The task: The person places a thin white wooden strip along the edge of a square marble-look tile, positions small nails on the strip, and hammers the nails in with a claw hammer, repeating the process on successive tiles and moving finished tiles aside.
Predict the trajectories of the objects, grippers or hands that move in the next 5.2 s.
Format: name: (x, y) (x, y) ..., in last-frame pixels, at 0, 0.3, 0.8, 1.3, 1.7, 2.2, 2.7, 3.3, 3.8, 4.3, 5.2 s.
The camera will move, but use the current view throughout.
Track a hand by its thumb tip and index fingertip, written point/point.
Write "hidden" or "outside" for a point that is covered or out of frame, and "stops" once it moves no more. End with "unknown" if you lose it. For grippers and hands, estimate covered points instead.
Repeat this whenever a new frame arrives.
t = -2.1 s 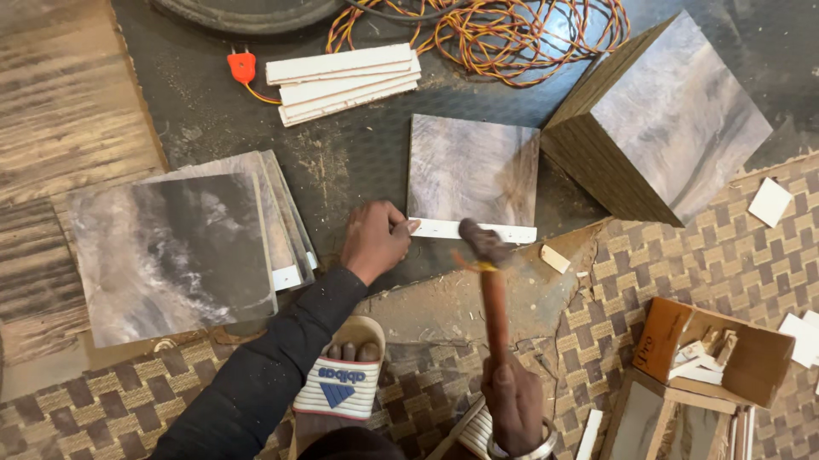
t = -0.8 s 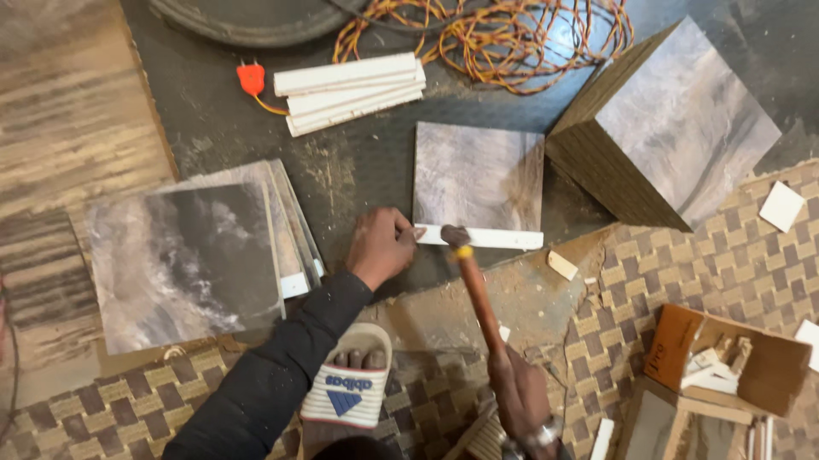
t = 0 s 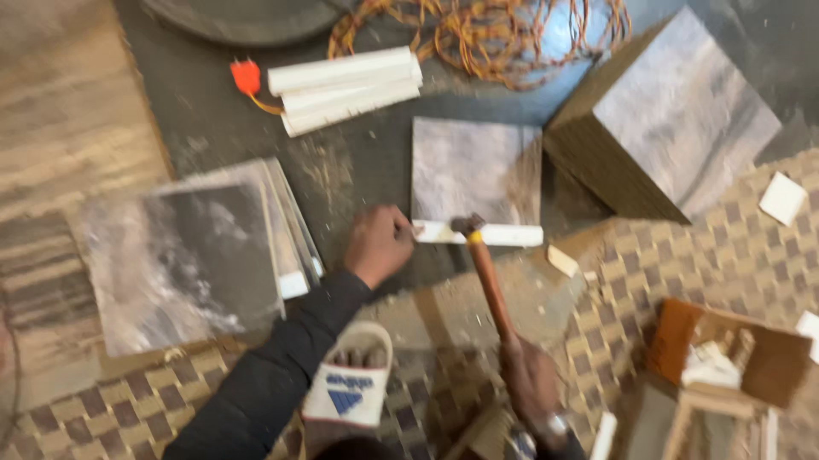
wooden-handled hammer: (493, 293) (493, 320) (475, 299) (501, 293) (496, 294) (469, 316) (462, 311) (478, 312) (494, 302) (495, 309) (486, 295)
left hand: (423, 224)/(407, 231) (419, 224)/(405, 236) (420, 223)/(409, 232) (422, 223)/(410, 234) (421, 224)/(408, 234) (418, 227)/(406, 227) (419, 224)/(406, 230) (421, 224)/(408, 225) (420, 242)/(420, 219) stops
right hand: (510, 338)/(501, 365) (513, 367)/(501, 379) (498, 346)/(488, 378) (522, 352)/(506, 381) (521, 350)/(510, 381) (494, 354)/(502, 359) (494, 350)/(508, 351) (504, 354)/(508, 362) (512, 351)/(492, 383) (506, 351)/(490, 373) (505, 351)/(493, 357)

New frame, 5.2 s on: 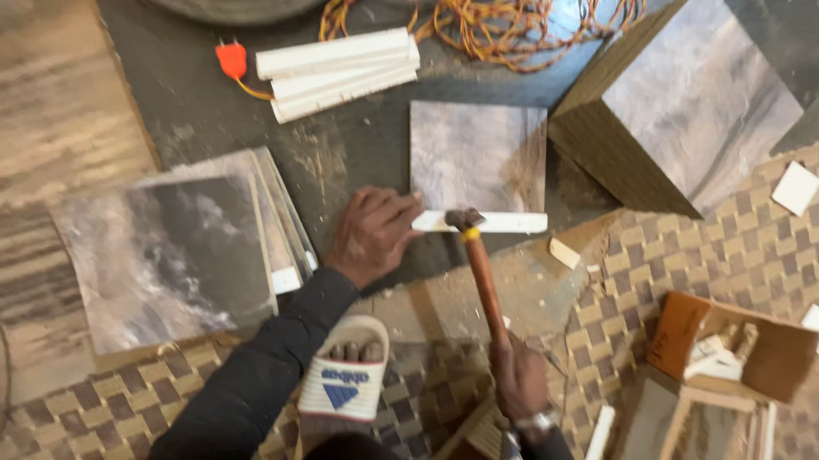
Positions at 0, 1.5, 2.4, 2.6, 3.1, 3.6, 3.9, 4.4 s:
wooden-handled hammer: (486, 287) (483, 299) (477, 280) (494, 282) (488, 273) (515, 242) (515, 237) (492, 264)
right hand: (505, 345)/(492, 349) (501, 347)/(487, 377) (507, 339)/(499, 362) (518, 341)/(505, 362) (515, 332)/(508, 369) (562, 306)/(554, 344) (567, 291)/(567, 334) (541, 313)/(544, 353)

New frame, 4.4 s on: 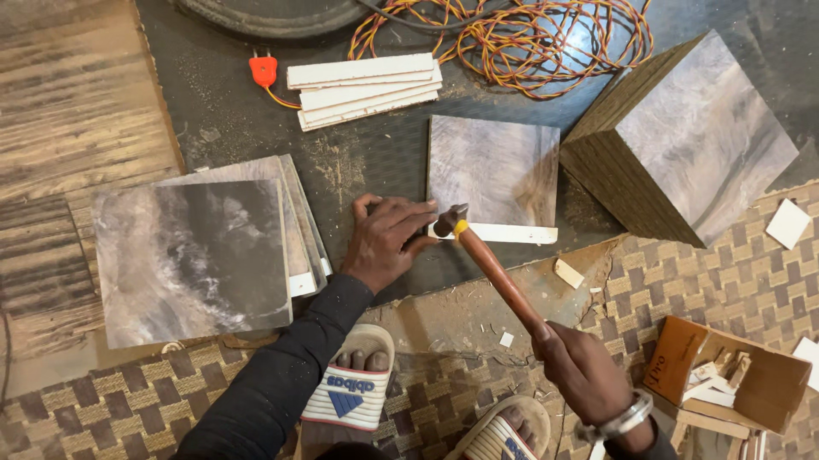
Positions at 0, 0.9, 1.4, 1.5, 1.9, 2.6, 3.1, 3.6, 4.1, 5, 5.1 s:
wooden-handled hammer: (500, 281) (517, 279) (492, 284) (508, 282) (502, 282) (496, 283) (512, 290) (523, 303) (517, 314) (515, 305) (515, 304)
left hand: (436, 245)/(433, 218) (434, 243)/(433, 217) (435, 244)/(435, 216) (436, 243)/(435, 217) (434, 242)/(435, 213) (435, 244)/(436, 216) (435, 241)/(434, 214) (439, 255)/(432, 205) (439, 258)/(419, 187) (466, 235)/(460, 225) (459, 230)/(456, 226)
right hand: (547, 332)/(548, 371) (554, 343)/(543, 365) (530, 340)/(527, 362) (541, 341)/(534, 368) (536, 339)/(531, 362) (525, 329)/(521, 358) (532, 344)/(517, 371) (539, 348)/(520, 359) (530, 354)/(508, 361) (525, 356)/(499, 378) (524, 353)/(498, 377)

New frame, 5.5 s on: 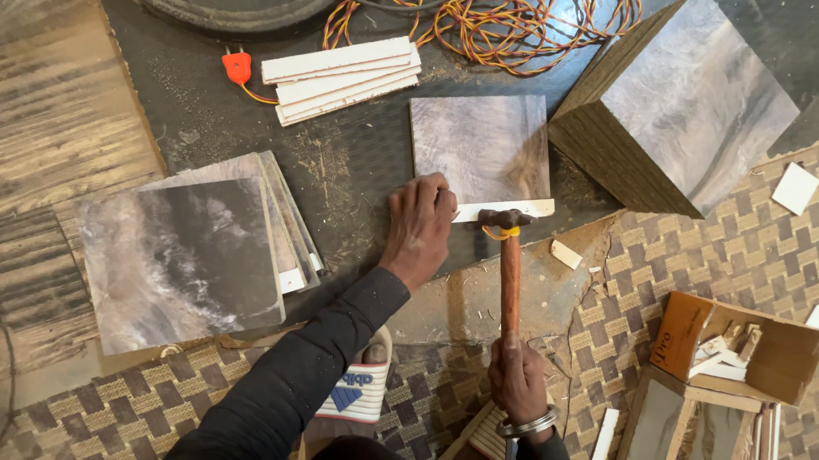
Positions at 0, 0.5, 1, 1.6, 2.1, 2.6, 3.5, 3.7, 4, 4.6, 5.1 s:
wooden-handled hammer: (511, 289) (520, 285) (531, 271) (487, 280) (546, 325) (555, 337) (550, 337) (505, 273) (549, 340) (492, 263) (547, 298)
left hand: (444, 212)/(449, 208) (435, 229)/(425, 203) (431, 229)/(426, 204) (425, 227)/(421, 202) stops
right hand: (515, 340)/(498, 366) (532, 337)/(503, 357) (539, 320)/(516, 343) (504, 325)/(486, 352) (531, 388)/(510, 383) (527, 369)/(514, 371) (537, 363)/(525, 343) (511, 334)/(514, 339) (511, 342)/(509, 345) (496, 310)/(507, 319) (536, 349)/(526, 351)

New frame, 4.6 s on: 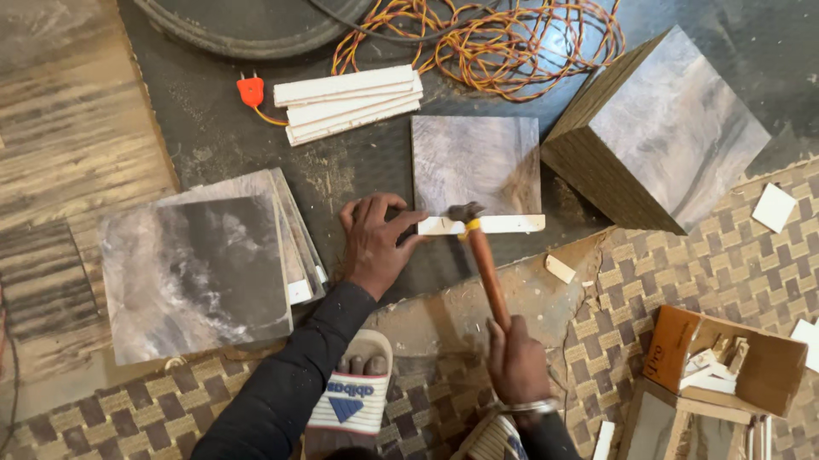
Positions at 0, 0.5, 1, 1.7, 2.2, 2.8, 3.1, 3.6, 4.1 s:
wooden-handled hammer: (489, 277) (543, 311) (520, 308) (529, 340) stops
thin white wooden strip: (481, 225) (481, 225) (481, 225) (503, 199) (490, 227) (486, 237) (484, 238) (470, 224) (467, 222)
left hand: (426, 243)/(421, 218) (427, 240)/(421, 216) (427, 238)/(423, 214) (448, 209)/(430, 196) (434, 236)/(426, 213) (438, 254)/(438, 231) (426, 248)/(436, 243) (420, 222)/(426, 216) (415, 266)/(406, 246)
right hand: (493, 323)/(504, 332) (533, 360)/(523, 362) (525, 356)/(529, 363) (530, 386)/(511, 400) (523, 385)/(509, 399) (522, 384)/(510, 401) (522, 385)/(510, 400) (520, 385)/(511, 400) (515, 385)/(510, 398)

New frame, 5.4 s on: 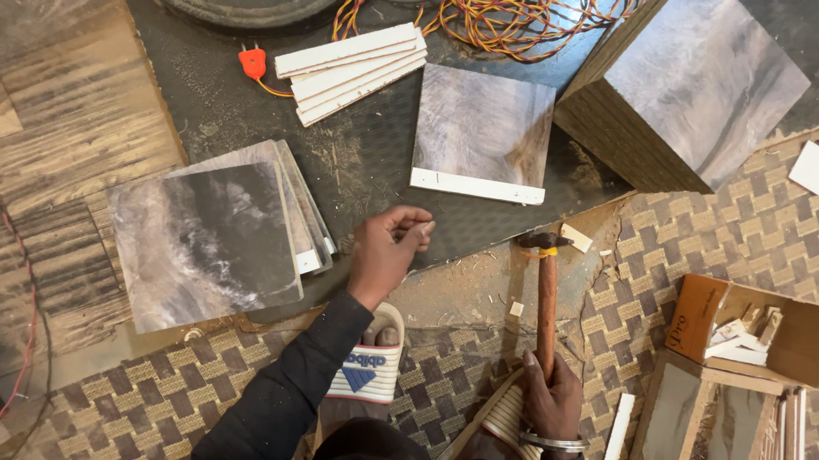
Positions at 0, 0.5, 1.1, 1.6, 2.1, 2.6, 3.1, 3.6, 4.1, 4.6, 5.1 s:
wooden-handled hammer: (546, 307) (546, 308) (541, 315) (540, 312) (537, 313) (538, 312) (539, 311) (539, 312) (539, 313) (527, 298) (528, 299)
left hand: (428, 225)/(429, 217) (436, 195)/(433, 191) (409, 227)/(405, 221) (393, 234)/(386, 214) (401, 213)/(392, 204) (386, 213)/(386, 213) (391, 220)/(392, 209) (392, 212)/(389, 204) (427, 205)/(432, 201) (434, 183)/(435, 169) (444, 197)/(451, 187)
right hand: (530, 354)/(529, 368) (532, 358)/(525, 368) (521, 365)/(517, 377) (519, 362)/(517, 376) (517, 364)/(516, 375) (517, 364)/(514, 372) (518, 362)/(516, 372) (518, 361)/(516, 373) (515, 369)/(516, 374) (502, 360)/(506, 355) (502, 358)/(505, 354)

